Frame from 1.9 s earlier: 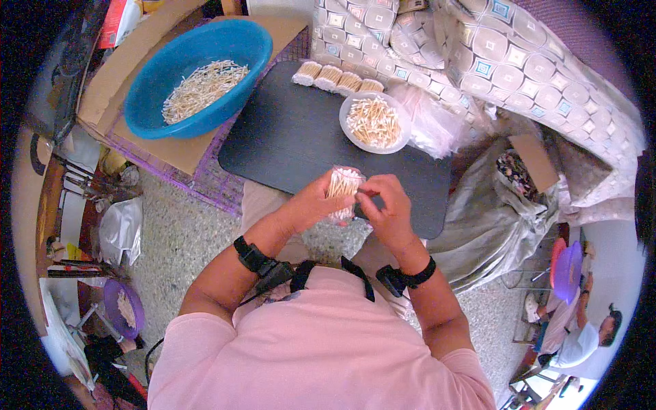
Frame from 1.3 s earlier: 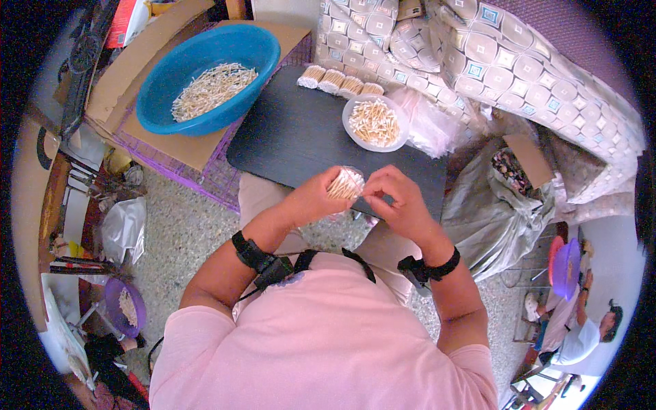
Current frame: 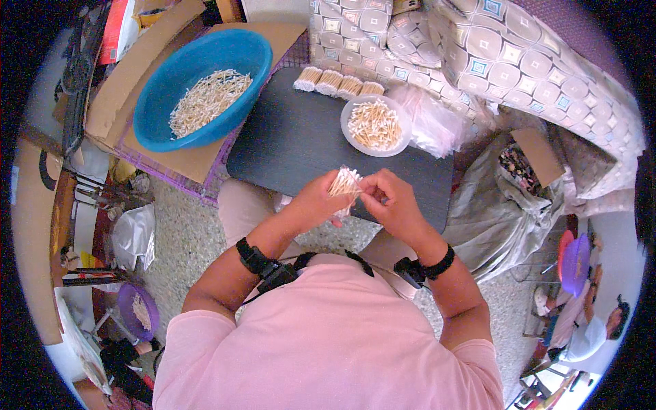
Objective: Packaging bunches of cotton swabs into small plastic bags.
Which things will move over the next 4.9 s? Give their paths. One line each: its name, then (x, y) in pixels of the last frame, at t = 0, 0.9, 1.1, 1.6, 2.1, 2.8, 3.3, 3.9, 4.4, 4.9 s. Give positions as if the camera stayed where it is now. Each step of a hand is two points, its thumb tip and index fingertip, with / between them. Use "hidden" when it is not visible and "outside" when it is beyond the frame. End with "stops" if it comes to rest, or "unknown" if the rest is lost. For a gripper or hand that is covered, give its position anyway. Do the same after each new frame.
small clear plastic bag of cotton swabs: (344, 189) (349, 200) (352, 199) (353, 193) (352, 191) (355, 196) (354, 198) (353, 199) (353, 196) (352, 190)
single cotton swab: (355, 192) (377, 183) (370, 189) hidden hidden hidden hidden hidden hidden hidden
left hand: (354, 199)/(353, 188) (352, 188)/(364, 193) (354, 188)/(368, 192) (345, 173)/(367, 178) (344, 175)/(366, 174) (354, 193)/(366, 180) (356, 198)/(365, 183) (360, 205)/(367, 189) (356, 201)/(365, 187) (359, 205)/(363, 184)
right hand: (363, 197)/(363, 187) (389, 178)/(388, 173) (382, 186)/(379, 181) (378, 187)/(375, 161) (371, 198)/(367, 171) (370, 191)/(373, 182) (368, 196)/(368, 183) (370, 203)/(371, 192) (371, 202)/(374, 191) (375, 191)/(375, 181)

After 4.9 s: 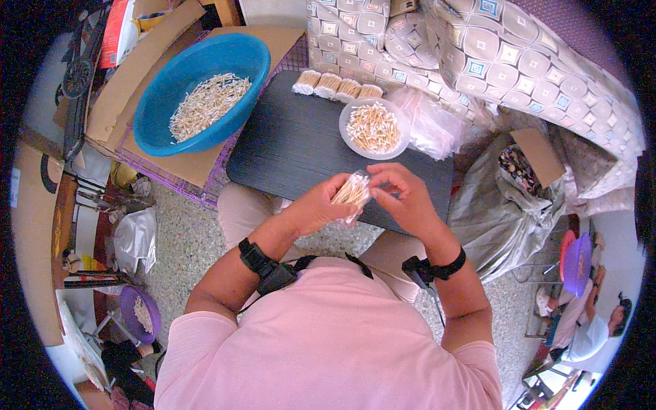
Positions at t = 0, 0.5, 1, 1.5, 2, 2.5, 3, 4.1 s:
left hand: (358, 209)/(362, 187) (359, 206)/(361, 184) (359, 207)/(361, 185) (361, 211)/(363, 188) (361, 206)/(363, 188) (361, 198)/(367, 195) (348, 181)/(363, 194) (339, 172)/(355, 166)
right hand: (374, 194)/(374, 185) (372, 192)/(372, 179) (370, 193)/(369, 183) (364, 192)/(369, 187) (368, 189)/(371, 182) (371, 187)/(374, 185) (360, 201)/(359, 170) (353, 200)/(364, 166)

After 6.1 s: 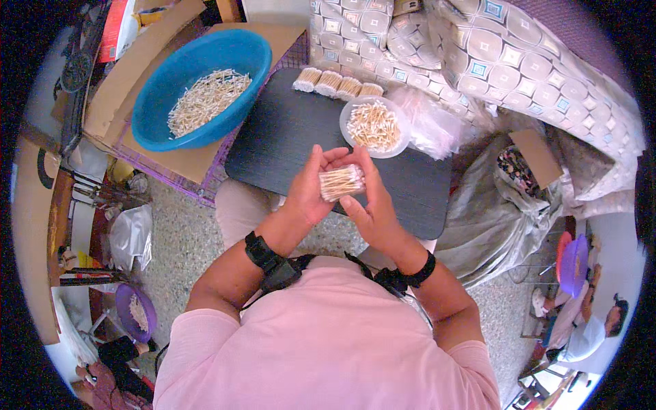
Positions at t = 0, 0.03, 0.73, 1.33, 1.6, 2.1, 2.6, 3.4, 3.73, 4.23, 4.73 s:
small clear plastic bag of cotton swabs: (341, 181) (341, 181) (344, 183) (339, 180) (343, 185) (343, 207) (343, 205) (343, 202) (343, 199) (345, 196) (344, 193)
left hand: (315, 147)/(345, 152) (315, 147)/(345, 152) (327, 152)/(351, 152) (322, 144)/(342, 144) (339, 160)/(349, 163) (355, 179)/(362, 183) (351, 171)/(363, 178) (350, 168)/(360, 163) (344, 164)/(356, 157) (341, 157)/(361, 151) (334, 152)/(358, 150)
right hand: (341, 202)/(364, 151) (340, 201)/(363, 151) (337, 201)/(359, 153) (334, 202)/(353, 154) (344, 197)/(357, 155) (344, 192)/(349, 159) (344, 188)/(346, 158) (345, 185)/(351, 154) (345, 183)/(352, 154) (346, 180)/(357, 147) (338, 186)/(348, 151)

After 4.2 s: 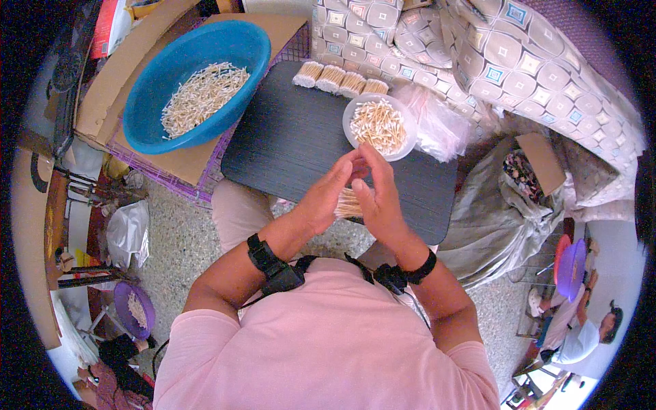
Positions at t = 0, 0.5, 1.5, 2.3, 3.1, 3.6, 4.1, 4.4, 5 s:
small clear plastic bag of cotton swabs: (348, 203) (347, 199) (347, 213) (351, 218) (345, 217) (355, 208) (351, 187) stops
left hand: (345, 161)/(366, 154) (338, 156)/(363, 153) (357, 178)/(371, 172) (363, 193)/(374, 195) (357, 193)/(366, 197) (354, 178)/(370, 190) (337, 164)/(356, 164) (340, 166)/(351, 157) (343, 185)/(343, 176)
right hand: (350, 187)/(363, 151) (342, 194)/(353, 156) (349, 194)/(355, 162) (358, 191)/(353, 174) (349, 193)/(344, 180) (373, 170)/(357, 161) (363, 188)/(366, 165) (358, 190)/(365, 158) (355, 194)/(360, 168)

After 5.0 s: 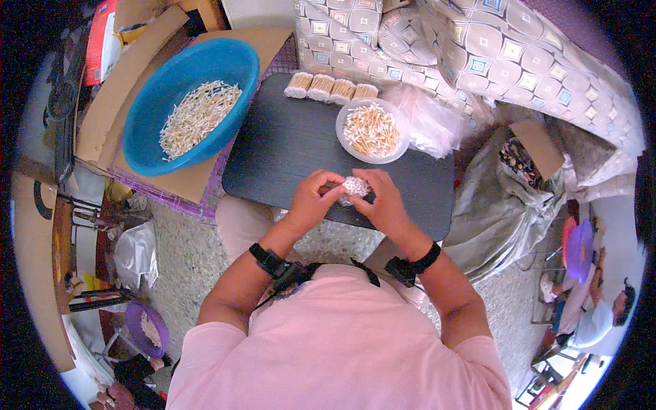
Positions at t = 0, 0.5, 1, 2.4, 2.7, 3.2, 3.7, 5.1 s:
left hand: (342, 191)/(341, 182) (343, 193)/(339, 188) (342, 193)/(338, 192) (346, 187)/(342, 186) (352, 193)/(350, 186) (348, 191)/(346, 189) (358, 194)/(357, 185) (347, 174)/(345, 171)
right hand: (354, 198)/(357, 172) (361, 197)/(364, 175) (368, 190)/(366, 189) (379, 182)/(378, 180) (382, 186)/(381, 182) (376, 195)/(375, 187) (381, 191)/(381, 187) (379, 181)/(380, 176)

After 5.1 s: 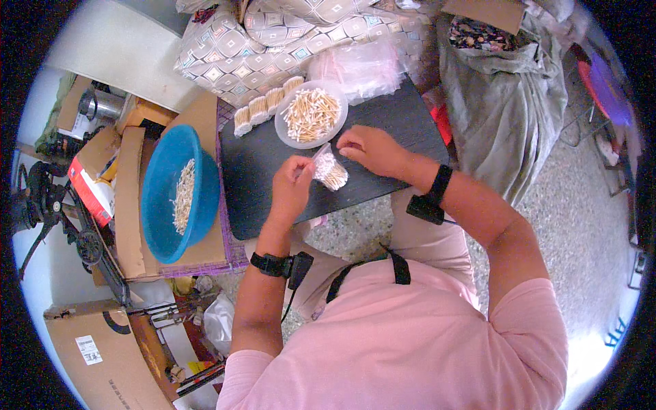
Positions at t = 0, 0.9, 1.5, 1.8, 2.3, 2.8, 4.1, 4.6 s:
small clear plastic bag of cotton swabs: (328, 170) (314, 175) (318, 179) (311, 174) (321, 168) (319, 172) (283, 162) (281, 161)
left hand: (312, 167)/(310, 166) (289, 166)/(293, 168) (309, 179)/(312, 161) (314, 177)/(318, 157) (329, 176)/(319, 156) (302, 173)/(310, 155) (268, 162)/(271, 144) (248, 168)/(259, 145)
right hand: (342, 154)/(342, 149) (346, 171)/(340, 156) (328, 189)/(322, 178) (330, 183)/(327, 168) (336, 169)/(332, 154) (333, 167)/(325, 153) (273, 167)/(274, 151) (279, 146)/(275, 143)

